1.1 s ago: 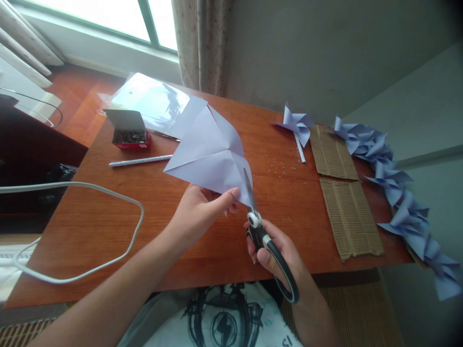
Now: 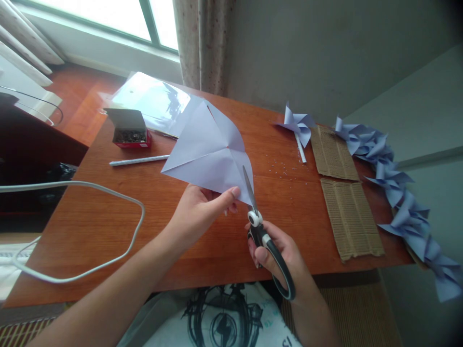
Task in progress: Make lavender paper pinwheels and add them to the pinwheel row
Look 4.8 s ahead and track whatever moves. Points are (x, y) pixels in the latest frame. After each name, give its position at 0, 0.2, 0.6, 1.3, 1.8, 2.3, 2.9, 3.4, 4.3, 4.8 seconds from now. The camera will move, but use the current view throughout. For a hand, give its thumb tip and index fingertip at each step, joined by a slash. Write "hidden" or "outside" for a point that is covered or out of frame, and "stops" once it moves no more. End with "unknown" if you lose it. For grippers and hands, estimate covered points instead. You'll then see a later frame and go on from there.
lavender paper square: (214, 152) (214, 151) (214, 151) (214, 151) (214, 151) (214, 151) (217, 161) (221, 166) stops
left hand: (243, 190)/(237, 202) (243, 190)/(236, 203) (243, 190)/(236, 203) (243, 190)/(236, 202) (243, 190)/(236, 203) (235, 185)/(233, 198) (241, 192)/(234, 201) (244, 197)/(238, 209) (246, 199)/(239, 207) (247, 198)/(240, 207)
right hand: (253, 249)/(245, 229) (252, 249)/(245, 230) (252, 249)/(246, 230) (247, 252)/(243, 231) (247, 254)/(244, 234) (244, 250)/(245, 232) (253, 248)/(243, 227) stops

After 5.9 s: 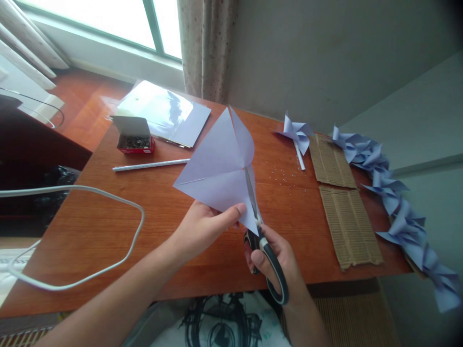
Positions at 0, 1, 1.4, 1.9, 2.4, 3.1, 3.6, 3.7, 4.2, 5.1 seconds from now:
lavender paper square: (225, 168) (226, 173) (227, 173) (227, 172) (226, 171) (218, 176) (202, 161) (203, 160) (241, 204) (259, 178)
black and white scissors: (261, 237) (262, 240) (261, 240) (260, 239) (259, 239) (262, 246) (269, 247) (275, 243) (298, 205) (308, 197)
left hand: (247, 206)/(239, 213) (236, 193)/(233, 189) (237, 193)/(232, 192) (237, 193)/(230, 197) (237, 192)/(235, 187) (233, 191)/(231, 185) (219, 182)/(216, 167) (215, 179)/(212, 163) (243, 217)/(248, 209) (258, 223)/(259, 208)
right hand: (249, 258)/(244, 238) (253, 256)/(244, 240) (249, 255)/(244, 240) (248, 255)/(243, 239) (246, 253)/(243, 236) (259, 267)/(240, 237) (275, 284)/(253, 238) (281, 277)/(258, 235) (280, 221)/(282, 202) (279, 201)/(285, 196)

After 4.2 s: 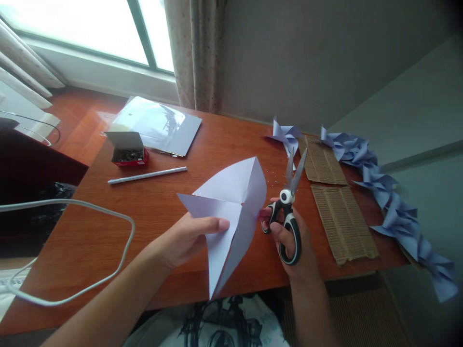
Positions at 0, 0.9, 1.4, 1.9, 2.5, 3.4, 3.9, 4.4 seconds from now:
lavender paper square: (230, 207) (247, 181) (231, 188) (210, 174) (214, 178) (217, 179) stops
black and white scissors: (287, 205) (295, 196) (275, 202) (269, 231) (253, 244) stops
left hand: (231, 220)/(238, 212) (246, 224)/(249, 211) (243, 211)/(242, 210) (221, 191)/(219, 201) (227, 195)/(226, 209) (231, 199)/(228, 208) stops
right hand: (270, 221)/(272, 203) (269, 202)/(275, 197) (251, 209)/(269, 197) (257, 244)/(259, 222) (246, 267)/(243, 237) (245, 261)/(242, 235) stops

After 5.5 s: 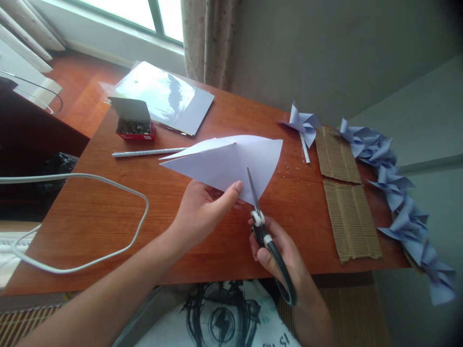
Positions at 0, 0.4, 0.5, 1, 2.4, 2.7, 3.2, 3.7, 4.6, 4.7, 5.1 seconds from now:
lavender paper square: (230, 163) (230, 163) (230, 163) (229, 163) (229, 165) (228, 165) (227, 166) (227, 165) (237, 176) stops
left hand: (245, 184)/(241, 195) (245, 183)/(240, 194) (245, 183)/(240, 194) (244, 184)/(240, 193) (243, 184)/(240, 195) (242, 184)/(240, 196) (241, 184)/(240, 196) (241, 184)/(240, 196) (254, 196)/(251, 206) stops

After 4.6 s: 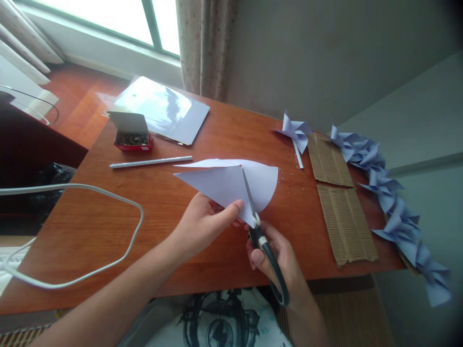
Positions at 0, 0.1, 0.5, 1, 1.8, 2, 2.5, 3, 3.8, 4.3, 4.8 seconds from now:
left hand: (249, 204)/(247, 213) (248, 204)/(247, 214) (249, 204)/(248, 213) (248, 204)/(247, 212) (248, 205)/(247, 213) (246, 205)/(245, 214) (237, 191)/(233, 191) (240, 195)/(235, 194) (244, 198)/(242, 200) stops
right hand: (251, 250)/(246, 227) (250, 250)/(245, 227) (248, 250)/(245, 226) (246, 250)/(245, 228) (245, 250)/(247, 230) (244, 251)/(247, 231) (241, 252)/(246, 230) (245, 253)/(245, 232) (242, 251)/(244, 231) stops

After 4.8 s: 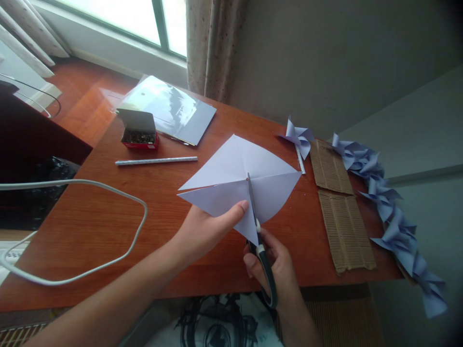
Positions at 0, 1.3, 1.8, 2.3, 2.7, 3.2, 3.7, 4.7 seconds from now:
lavender paper square: (242, 181) (218, 179) (226, 183) (228, 187) (242, 195) (248, 188) (255, 201) (251, 217)
black and white scissors: (260, 241) (306, 218) (301, 202) (302, 202) (312, 203) stops
left hand: (249, 201)/(244, 202) (226, 180)/(217, 175) (234, 186)/(223, 181) (235, 190)/(228, 179) (251, 202)/(243, 192) (256, 206)/(247, 193) (251, 207)/(248, 207) (262, 191)/(263, 191)
right hand: (242, 253)/(245, 236) (303, 234)/(305, 217) (303, 214)/(307, 202) (305, 214)/(308, 204) (290, 188)/(263, 194) (277, 180)/(275, 178) (281, 182)/(277, 180) (266, 192)/(265, 190)

